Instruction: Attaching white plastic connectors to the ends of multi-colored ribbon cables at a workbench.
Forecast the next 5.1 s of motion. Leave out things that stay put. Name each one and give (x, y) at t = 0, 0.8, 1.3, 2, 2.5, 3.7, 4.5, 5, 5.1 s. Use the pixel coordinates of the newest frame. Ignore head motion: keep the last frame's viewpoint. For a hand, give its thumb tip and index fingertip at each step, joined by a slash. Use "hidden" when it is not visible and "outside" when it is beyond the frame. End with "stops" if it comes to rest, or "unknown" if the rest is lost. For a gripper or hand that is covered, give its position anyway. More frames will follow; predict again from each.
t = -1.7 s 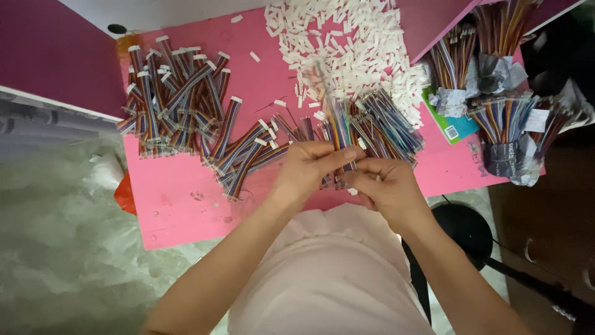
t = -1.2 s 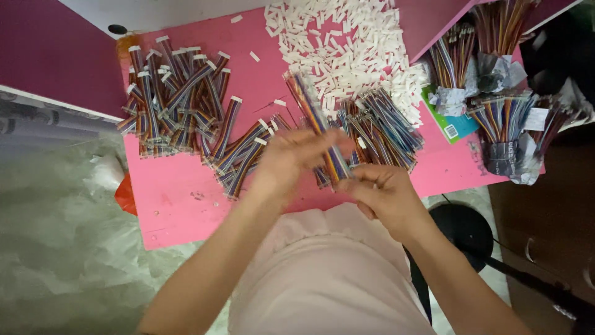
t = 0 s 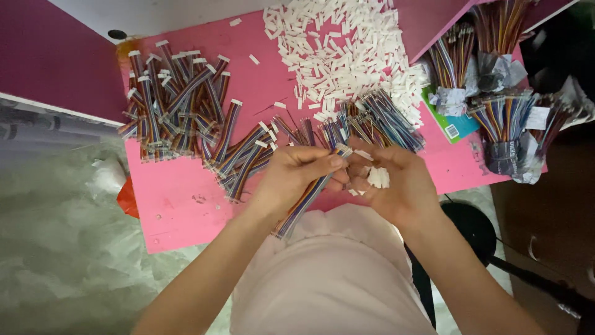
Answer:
multi-colored ribbon cable: (309, 194) (301, 210) (287, 211) (284, 208) (284, 208) (296, 200) (316, 182) (295, 176) (255, 161)
white plastic connector: (344, 150) (346, 180) (347, 189) (346, 187) (345, 190) (335, 185) (341, 175) (320, 166) (275, 139)
handful of white connectors: (377, 177) (388, 194) (395, 205) hidden hidden hidden hidden hidden hidden
left hand: (336, 159)/(344, 163) (337, 189)/(342, 195) (332, 198)/(334, 204) (334, 195)/(332, 205) (331, 196)/(331, 204) (330, 193)/(326, 202) (334, 186)/(325, 199) (311, 177)/(311, 169) (272, 148)/(270, 147)
right hand: (379, 146)/(354, 141) (353, 185)/(339, 175) (361, 193)/(346, 182) (357, 186)/(344, 181) (355, 187)/(344, 183) (340, 187)/(335, 181) (347, 176)/(342, 172) (345, 166)/(340, 159) (364, 156)/(362, 159)

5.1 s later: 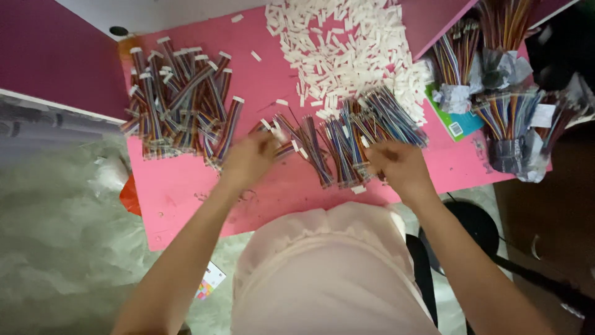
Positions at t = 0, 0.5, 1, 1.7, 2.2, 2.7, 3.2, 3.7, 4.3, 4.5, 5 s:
multi-colored ribbon cable: (258, 156) (242, 171) (242, 171) (242, 171) (242, 171) (242, 171) (242, 171) (242, 171) (242, 171) (242, 171) hidden
multi-colored ribbon cable: hidden (353, 144) (348, 140) (327, 184) (326, 198) (324, 199) (319, 198) (311, 200) (304, 200) (306, 204) (293, 206)
white plastic connector: hidden hidden hidden hidden hidden hidden hidden (346, 157) (346, 167) (355, 178) (354, 184)
handful of white connectors: hidden hidden hidden hidden hidden hidden hidden (382, 175) (376, 197) (381, 196) (395, 195)
left hand: (275, 144)/(273, 143) (296, 156)/(294, 139) (354, 174)/(362, 172) (346, 145)/(354, 146) (353, 168)/(356, 172) (353, 169)/(355, 174) (348, 164)/(358, 171) (339, 169)/(351, 172) (337, 174)/(345, 181) (343, 185)/(350, 191) (339, 192)/(340, 200)
right hand: (368, 153)/(366, 156) (356, 167)/(369, 162) (359, 174)/(356, 186) (378, 148)/(380, 180) (381, 143)/(364, 165) (381, 145)/(376, 166) (362, 146)/(349, 151) (376, 154)/(356, 131) (355, 173)/(342, 172) (356, 167)/(342, 160) (368, 181)/(356, 177)

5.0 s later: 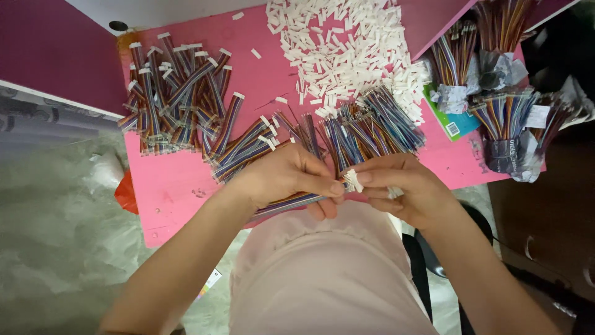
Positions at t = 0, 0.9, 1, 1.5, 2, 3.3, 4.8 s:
multi-colored ribbon cable: (293, 201) (293, 196) (294, 198) (298, 192) (321, 178) (249, 160) (251, 157)
white plastic connector: (353, 181) (348, 177) (350, 180) (343, 177) (340, 176) hidden hidden
handful of white connectors: (394, 192) (383, 182) (382, 181) (376, 176) (371, 175) hidden (396, 196)
left hand: (339, 187)/(339, 195) (340, 187)/(339, 196) (341, 190)/(337, 197) (339, 185)/(333, 195) (332, 182)/(321, 195) (299, 152)/(299, 143) (362, 158)/(382, 160)
right hand: (367, 178)/(356, 173) (357, 178)/(350, 175) (357, 177)/(350, 176) (346, 182)/(344, 176) (347, 180)/(343, 173) (381, 151)/(384, 152) (376, 180)/(371, 181)

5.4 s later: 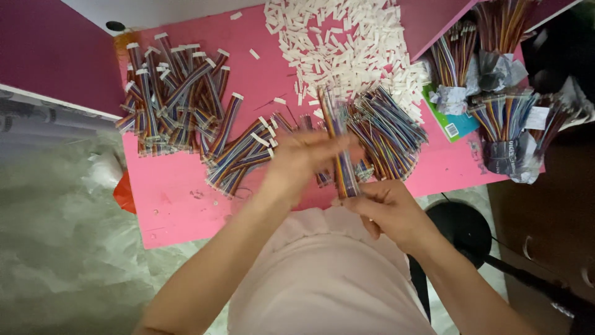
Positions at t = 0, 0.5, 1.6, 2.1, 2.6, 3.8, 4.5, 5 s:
multi-colored ribbon cable: (337, 144) (330, 128) (322, 138) (331, 194) (326, 193) (305, 186) (307, 198) (296, 203)
white plastic connector: hidden hidden hidden hidden hidden (336, 143) (350, 169) (353, 181)
handful of white connectors: hidden hidden hidden (399, 177) hidden (381, 175) (372, 188) (383, 194)
left hand: (350, 145)/(358, 151) (352, 165)/(357, 166) (320, 116)/(334, 126) (359, 167)/(361, 171) (354, 167)/(359, 170) (329, 151)/(337, 155) (340, 174)/(347, 181) (337, 185)/(341, 193)
right hand: (349, 201)/(346, 213) (353, 189)/(347, 199) (349, 197)/(353, 214) (383, 144)/(356, 152) (374, 145)/(376, 178) (388, 147)/(352, 138) (362, 168)/(341, 157) (366, 180)/(353, 171)

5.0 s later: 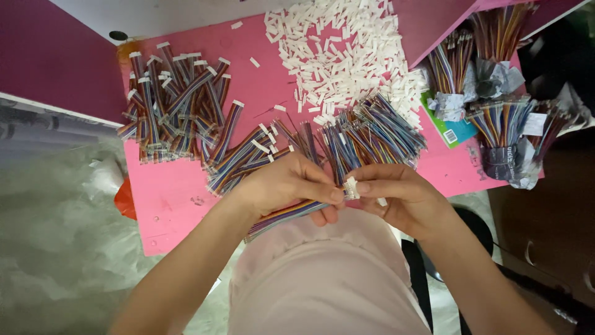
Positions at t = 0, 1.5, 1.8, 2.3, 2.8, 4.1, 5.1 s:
multi-colored ribbon cable: (296, 210) (300, 198) (306, 202) (319, 180) (311, 186) (290, 187) (231, 133)
multi-colored ribbon cable: (310, 144) (310, 144) (310, 144) (310, 144) (310, 144) (310, 144) (319, 156)
white plastic connector: (352, 188) (346, 180) (338, 190) (344, 176) (334, 181) (334, 178) (249, 107)
handful of white connectors: (382, 201) (379, 179) (370, 187) (374, 179) hidden (364, 204) hidden
left hand: (337, 192)/(341, 201) (338, 191)/(335, 200) (330, 203)/(326, 217) (328, 190)/(319, 192) (324, 189)/(319, 190) (323, 194)/(321, 186) (317, 175)/(317, 181)
right hand: (365, 187)/(352, 179) (351, 184)/(349, 186) (346, 196)/(343, 190) (350, 180)/(345, 175) (342, 187)/(338, 184) (342, 181)/(338, 180) (324, 188)/(332, 186)

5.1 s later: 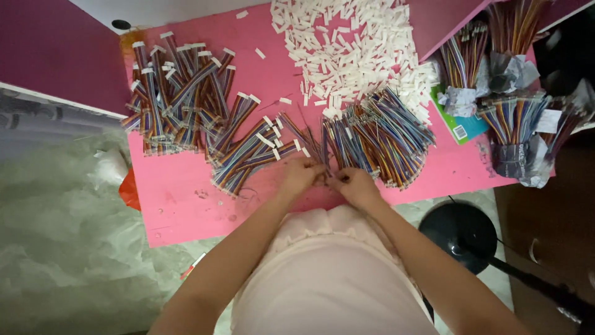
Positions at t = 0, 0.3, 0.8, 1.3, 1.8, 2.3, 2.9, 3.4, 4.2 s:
multi-colored ribbon cable: (324, 149) (338, 143) (342, 137) (331, 148) (335, 191) (333, 197) (335, 170) (326, 190) (310, 212)
left hand: (323, 168)/(322, 174) (339, 169)/(342, 165) (346, 177)/(354, 177) (339, 157)/(348, 165) (350, 155)/(359, 153) (360, 171)/(368, 171) (347, 167)/(356, 171) (339, 180)/(348, 183) (339, 193)/(346, 201)
right hand: (329, 181)/(337, 179) (349, 173)/(342, 180) (356, 181)/(355, 189) (347, 194)/(360, 206) (388, 158)/(382, 184) (377, 148)/(360, 153) (366, 154)/(352, 155) (368, 166)/(352, 152) (357, 190)/(344, 180)

